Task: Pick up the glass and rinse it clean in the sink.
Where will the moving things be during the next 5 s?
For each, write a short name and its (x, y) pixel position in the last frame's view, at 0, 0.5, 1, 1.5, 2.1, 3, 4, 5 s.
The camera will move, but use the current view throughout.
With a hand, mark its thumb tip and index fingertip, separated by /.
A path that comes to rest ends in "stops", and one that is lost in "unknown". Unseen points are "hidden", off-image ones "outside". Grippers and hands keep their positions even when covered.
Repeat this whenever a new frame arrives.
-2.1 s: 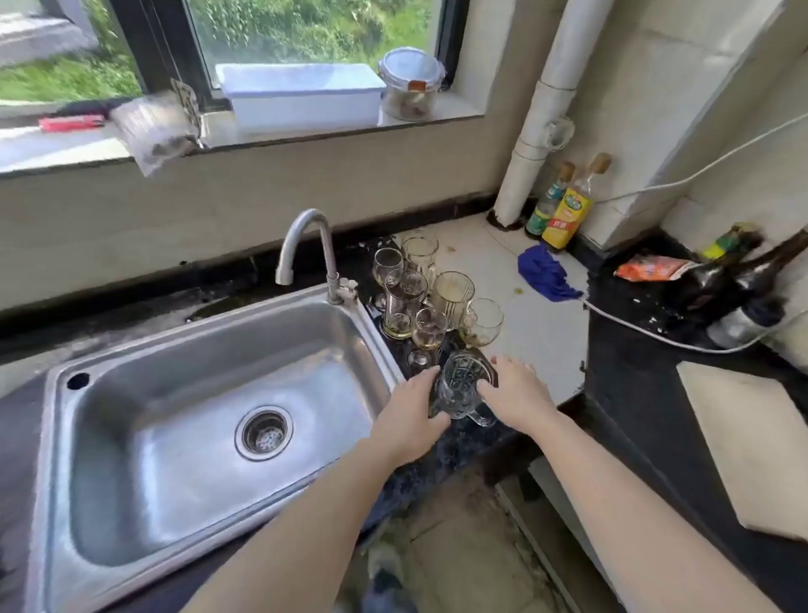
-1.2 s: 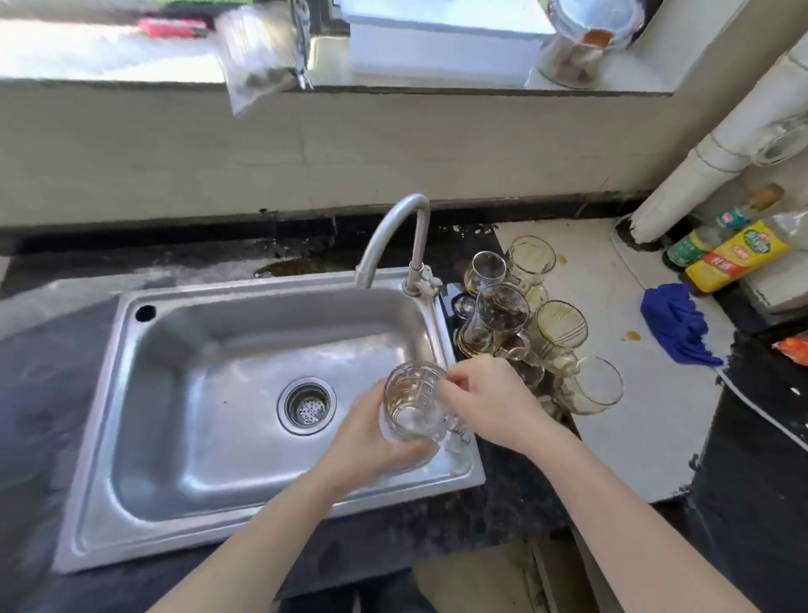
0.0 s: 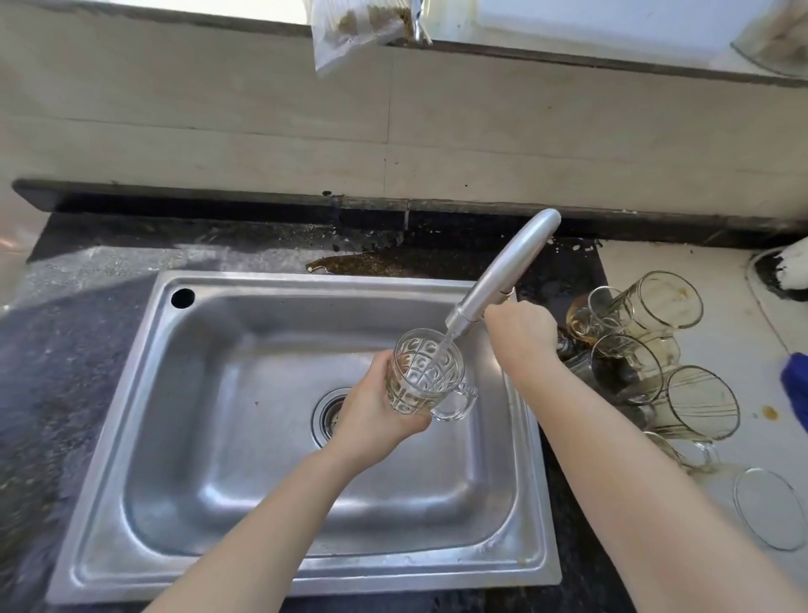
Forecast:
patterned clear glass mug: (424, 373) (421, 376) (412, 377) (410, 389) (448, 384) (418, 374) (459, 371) (431, 381)
left hand: (427, 416)/(415, 363) (423, 422)/(420, 362) (387, 380)/(407, 381) (389, 365)/(419, 369) (445, 345)/(445, 352) (412, 337)/(405, 340) (484, 343)/(472, 336) (429, 447)/(431, 370)
right hand: (521, 325)/(504, 309) (435, 347)/(467, 378) (445, 352)/(454, 375) (442, 367)/(439, 382) (459, 385)/(467, 394) (445, 386)/(445, 387) (452, 344)/(431, 347) (474, 345)/(449, 374)

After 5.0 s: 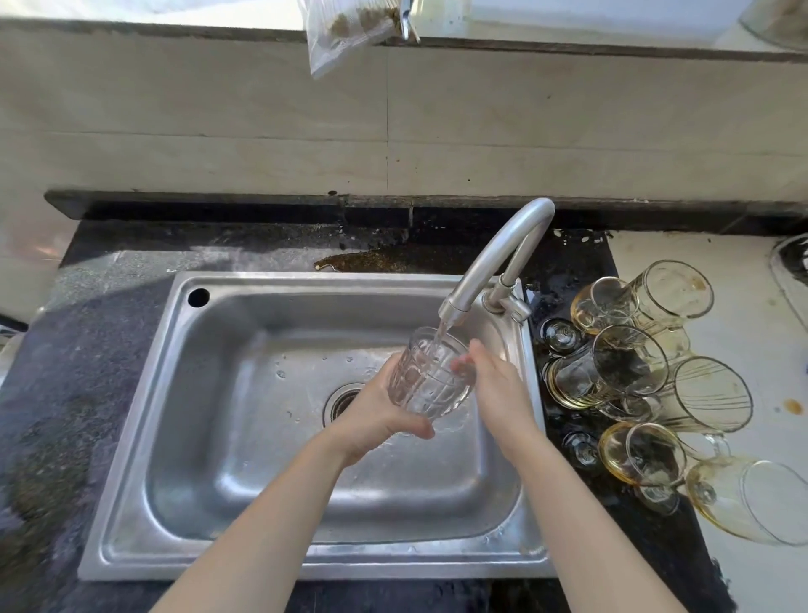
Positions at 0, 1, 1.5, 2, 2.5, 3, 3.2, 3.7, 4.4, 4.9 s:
patterned clear glass mug: (432, 374) (412, 373) (407, 375) (396, 380) (401, 371) (428, 379) (432, 375) (423, 363) (401, 408) (424, 436)
left hand: (430, 438)/(432, 363) (392, 341)/(419, 349) (384, 336)/(417, 347) (387, 327)/(387, 337) (406, 320)/(425, 343) (430, 341)/(443, 368) (429, 339)/(443, 366) (417, 331)/(433, 351) (414, 368)/(417, 402) (392, 398)/(399, 414)
right hand: (474, 338)/(451, 367) (446, 357)/(464, 382) (434, 353)/(460, 374) (412, 319)/(416, 342) (433, 325)/(429, 333) (501, 321)/(505, 322) (508, 323)/(515, 298) (522, 308)/(513, 299) (440, 403)/(470, 413) (472, 446)/(498, 506)

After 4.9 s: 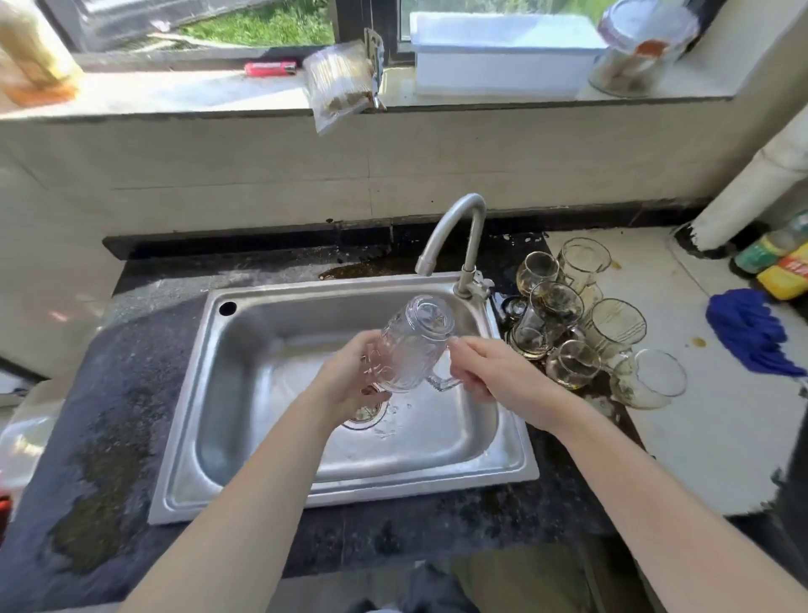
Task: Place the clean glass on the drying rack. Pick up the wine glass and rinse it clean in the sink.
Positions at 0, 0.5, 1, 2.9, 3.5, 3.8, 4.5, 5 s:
patterned clear glass mug: (413, 344) (501, 431) outside hidden hidden hidden hidden hidden
left hand: (389, 340)/(396, 355) (471, 417)/(475, 438) outside unknown
right hand: (443, 340)/(463, 371) (537, 467)/(551, 521) outside unknown

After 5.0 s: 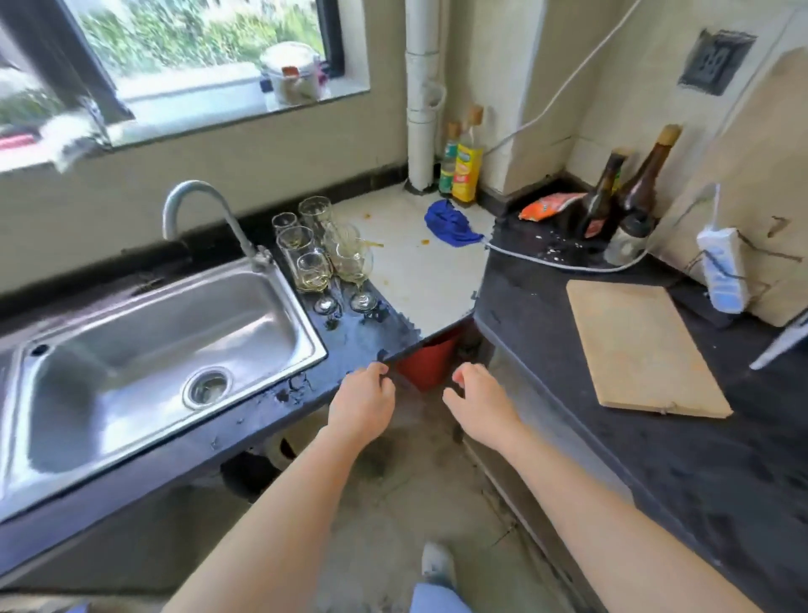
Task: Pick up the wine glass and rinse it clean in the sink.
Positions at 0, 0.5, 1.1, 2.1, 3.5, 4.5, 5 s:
small stemmed wine glass: (316, 278) (316, 278) (312, 281) (221, 297) (205, 305) (207, 300) (195, 302)
metal faucet handle: (264, 255) (264, 255) (264, 255) (260, 249) (247, 248) stops
left hand: (384, 374)/(384, 364) (296, 294)/(290, 270) (288, 287)/(297, 255) (225, 296)/(205, 269) (173, 265)/(198, 279) (192, 286)/(194, 292) (185, 314)/(182, 318)
right hand: (445, 384)/(453, 378) (336, 305)/(341, 298) (316, 292)/(305, 274) (263, 250)/(259, 252) (218, 278)/(213, 286) (199, 259)/(209, 268) (158, 260)/(169, 277)

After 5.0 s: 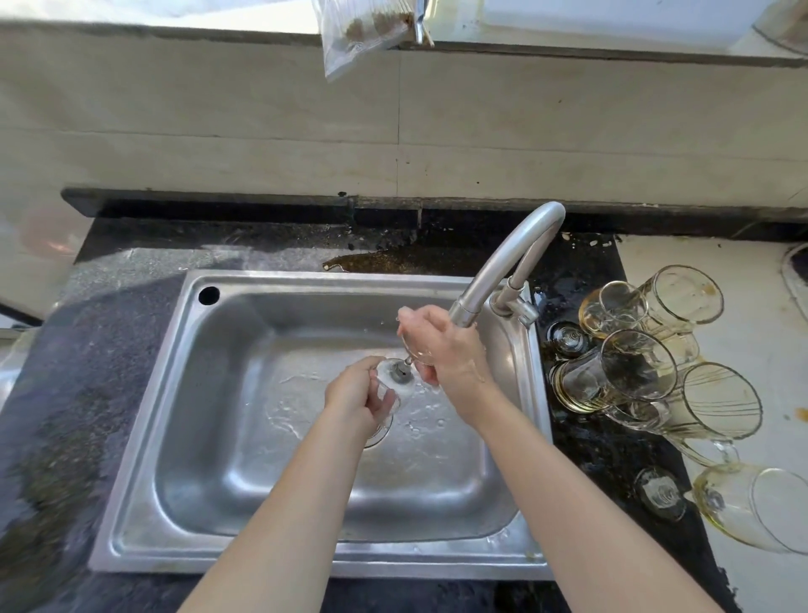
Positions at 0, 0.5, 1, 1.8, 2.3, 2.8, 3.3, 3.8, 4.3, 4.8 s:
small stemmed wine glass: (410, 354) (413, 355) (459, 364) (455, 381) (443, 367) (409, 357) (435, 367) (426, 369) (424, 376) (417, 371)
left hand: (389, 361)/(383, 365) (403, 344)/(392, 364) (458, 323)/(443, 328) (483, 396)/(470, 341) (475, 376)/(449, 333) (400, 323)/(404, 336) (431, 334)/(450, 348) (430, 340)/(437, 363) (427, 340)/(431, 363) (402, 335)/(392, 351)
right hand: (406, 308)/(408, 345) (418, 314)/(430, 333) (485, 354)/(497, 364) (465, 382)/(445, 388) (449, 392)/(435, 410) (426, 326)/(435, 358) (447, 322)/(446, 348) (523, 326)/(520, 300) (535, 304)/(530, 294) (445, 364)/(453, 358)

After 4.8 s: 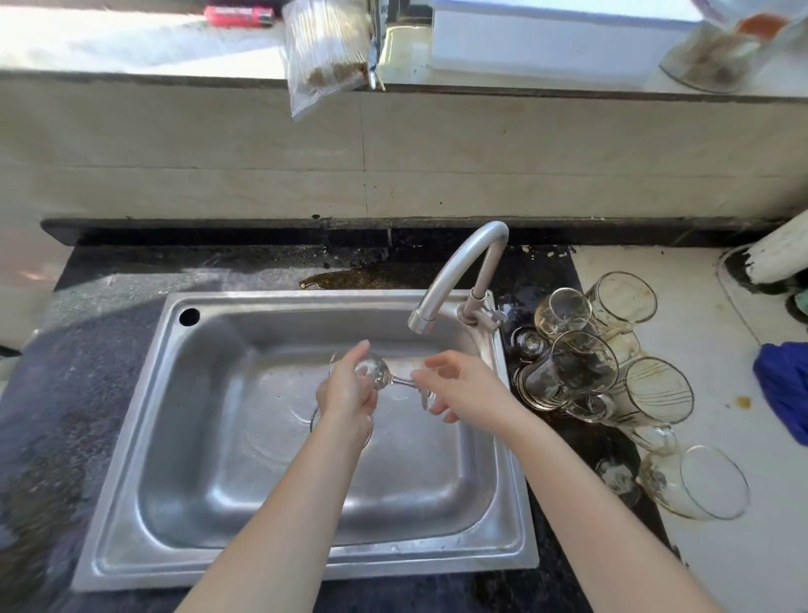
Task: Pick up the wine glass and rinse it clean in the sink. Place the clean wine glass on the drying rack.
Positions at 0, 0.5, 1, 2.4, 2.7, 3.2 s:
small stemmed wine glass: (389, 378) (398, 391) (422, 418) hidden hidden hidden
left hand: (374, 345)/(366, 361) (378, 374)/(377, 386) (373, 407)/(381, 424) outside unknown
right hand: (412, 369)/(421, 365) (408, 384)/(415, 375) (432, 385)/(425, 402) unknown

